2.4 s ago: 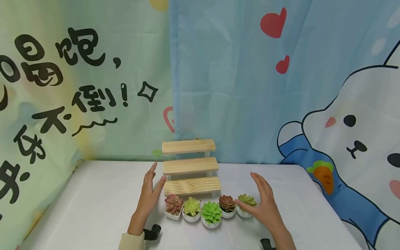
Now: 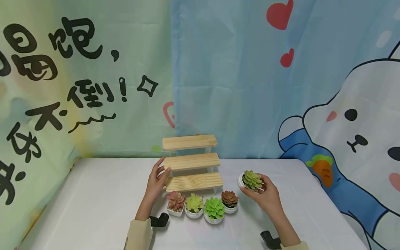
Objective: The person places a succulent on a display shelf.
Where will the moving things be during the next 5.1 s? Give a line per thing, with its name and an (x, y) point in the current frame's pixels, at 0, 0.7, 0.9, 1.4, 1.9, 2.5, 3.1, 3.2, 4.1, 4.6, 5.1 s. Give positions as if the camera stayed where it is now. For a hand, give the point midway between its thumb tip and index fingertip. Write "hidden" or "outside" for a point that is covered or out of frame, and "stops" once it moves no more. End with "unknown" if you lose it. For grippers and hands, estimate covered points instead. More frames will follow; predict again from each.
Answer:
olive-green succulent in round white pot: (251, 182) (239, 177) (236, 177) (223, 176) (216, 175) stops
right hand: (258, 177) (248, 173) (245, 172) (233, 171) (226, 170) (226, 170) (227, 170) (228, 171) (240, 190) (239, 194) (238, 195)

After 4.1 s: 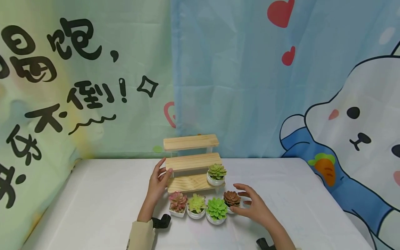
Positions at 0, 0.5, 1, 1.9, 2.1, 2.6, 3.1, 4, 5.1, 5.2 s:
reddish-brown succulent in round white pot: (232, 201) (232, 201) (232, 201) (236, 195) (236, 193) (231, 190) (215, 190) (196, 181) (187, 176) (187, 176)
right hand: (242, 190) (241, 194) (240, 195) (246, 189) (245, 187) (241, 183) (226, 183) (207, 175) (199, 171) (198, 171)

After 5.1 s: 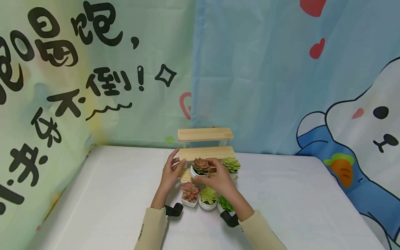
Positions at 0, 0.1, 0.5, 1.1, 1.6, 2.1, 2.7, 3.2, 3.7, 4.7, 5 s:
right hand: (212, 164) (212, 165) (210, 165) (210, 165) (212, 165) (216, 169) (231, 175) (241, 182) (244, 191) (240, 199) (240, 199)

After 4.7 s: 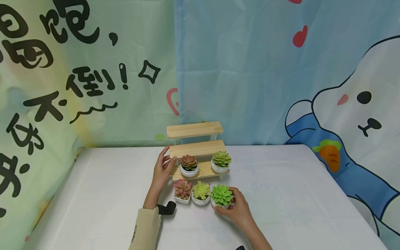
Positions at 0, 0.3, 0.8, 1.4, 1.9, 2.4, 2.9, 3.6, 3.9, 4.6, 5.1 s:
bright green succulent in round white pot: (222, 197) (222, 197) (223, 197) (227, 193) (223, 187) (223, 176) (221, 160) (218, 147) (215, 140) (211, 139) (211, 142)
right hand: (232, 192) (233, 192) (233, 192) (236, 187) (233, 180) (232, 171) (231, 157) (229, 145) (226, 138) (223, 137) (221, 139)

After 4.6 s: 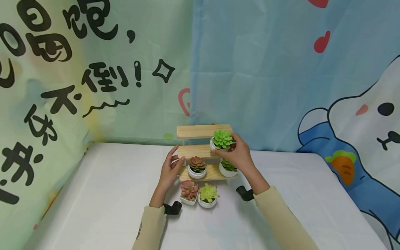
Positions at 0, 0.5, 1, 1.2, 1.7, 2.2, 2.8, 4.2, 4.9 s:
right hand: (233, 141) (231, 142) (231, 142) (232, 142) (238, 144) (241, 149) (235, 175) (220, 190) (226, 193)

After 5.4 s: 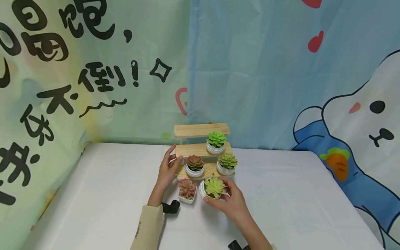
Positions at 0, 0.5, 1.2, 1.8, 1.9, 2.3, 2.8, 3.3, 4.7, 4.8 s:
yellow-green succulent in round white pot: (212, 189) (207, 164) (189, 139) (185, 144) stops
right hand: (224, 181) (218, 158) (202, 136) (197, 140) (197, 141) (199, 140) (199, 140) (201, 142) (209, 185) (207, 186)

